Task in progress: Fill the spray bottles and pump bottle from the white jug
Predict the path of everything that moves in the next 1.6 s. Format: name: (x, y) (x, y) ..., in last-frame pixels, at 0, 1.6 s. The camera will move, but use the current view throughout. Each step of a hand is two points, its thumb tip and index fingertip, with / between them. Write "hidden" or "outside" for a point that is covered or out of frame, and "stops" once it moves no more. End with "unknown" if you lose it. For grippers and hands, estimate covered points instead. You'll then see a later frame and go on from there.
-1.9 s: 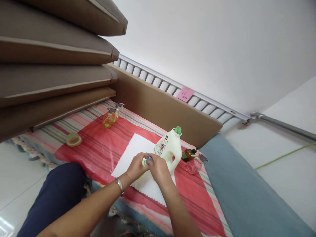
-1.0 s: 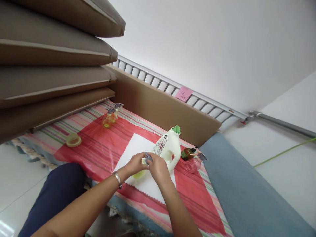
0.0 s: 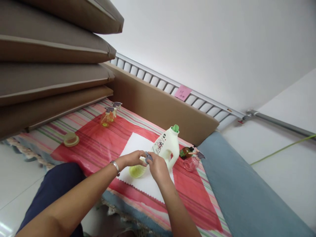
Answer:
yellow spray bottle with grey trigger head: (140, 168) (152, 168)
left hand: (148, 168)/(151, 161) (123, 162)/(123, 155)
right hand: (149, 160)/(146, 153) (162, 158)/(161, 158)

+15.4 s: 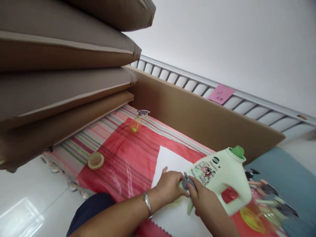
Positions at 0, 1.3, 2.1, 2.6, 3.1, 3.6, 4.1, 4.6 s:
yellow spray bottle body: (178, 199) (178, 197) (174, 191) (172, 190) (175, 188) (177, 189) stops
grey and pale green spray head with tube: (188, 184) (188, 179) (178, 168) (148, 143) (166, 165) (162, 163) (163, 163) (168, 165)
white jug with green spout: (220, 181) (220, 181) (220, 181) (220, 181) (220, 181) (220, 181) (227, 185) outside
left hand: (190, 193)/(185, 185) (190, 190)/(190, 182) (186, 174)/(186, 167) (163, 145)/(163, 145) (179, 171)/(181, 169) (176, 169)/(178, 170) (176, 167)/(180, 171) (180, 169)/(185, 176)
right hand: (189, 181)/(186, 177) (193, 182)/(189, 174) (180, 202)/(187, 183) (170, 193)/(176, 178) (172, 194)/(177, 177) (234, 209)/(242, 201) (242, 187)/(240, 187) outside

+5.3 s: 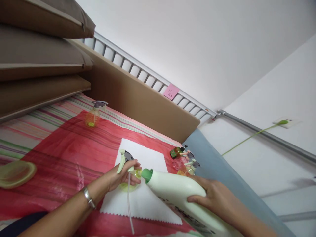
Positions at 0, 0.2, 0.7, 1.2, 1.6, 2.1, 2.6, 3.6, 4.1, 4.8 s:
white jug with green spout: (185, 199) (186, 197) (188, 194) (187, 193) (188, 192) (188, 192) (188, 193) (185, 188) stops
right hand: (189, 194)/(185, 180) (190, 193)/(185, 177) (189, 191)/(185, 176) (190, 189)/(186, 176) (189, 189)/(188, 177) (189, 188)/(188, 177) (189, 188)/(188, 177) (186, 185)/(185, 172) stops

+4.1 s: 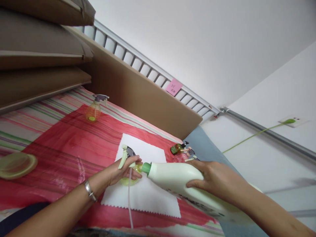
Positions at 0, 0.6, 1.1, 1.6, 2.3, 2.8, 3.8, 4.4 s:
grey and pale green spray head with tube: (128, 153) (129, 153) (127, 151) (126, 150) (123, 147) (129, 158) (167, 150) (147, 158)
white jug with green spout: (189, 186) (188, 187) (189, 197) (171, 163) (159, 141) stops
left hand: (139, 156)/(142, 161) (138, 156)/(142, 162) (136, 153)/(140, 159) (136, 151)/(140, 156) (133, 146)/(139, 151) (142, 160)/(148, 157) (134, 182)/(139, 161) (134, 181)/(139, 160)
right hand: (189, 182)/(186, 169) (189, 182)/(187, 169) (196, 184)/(196, 181) unknown

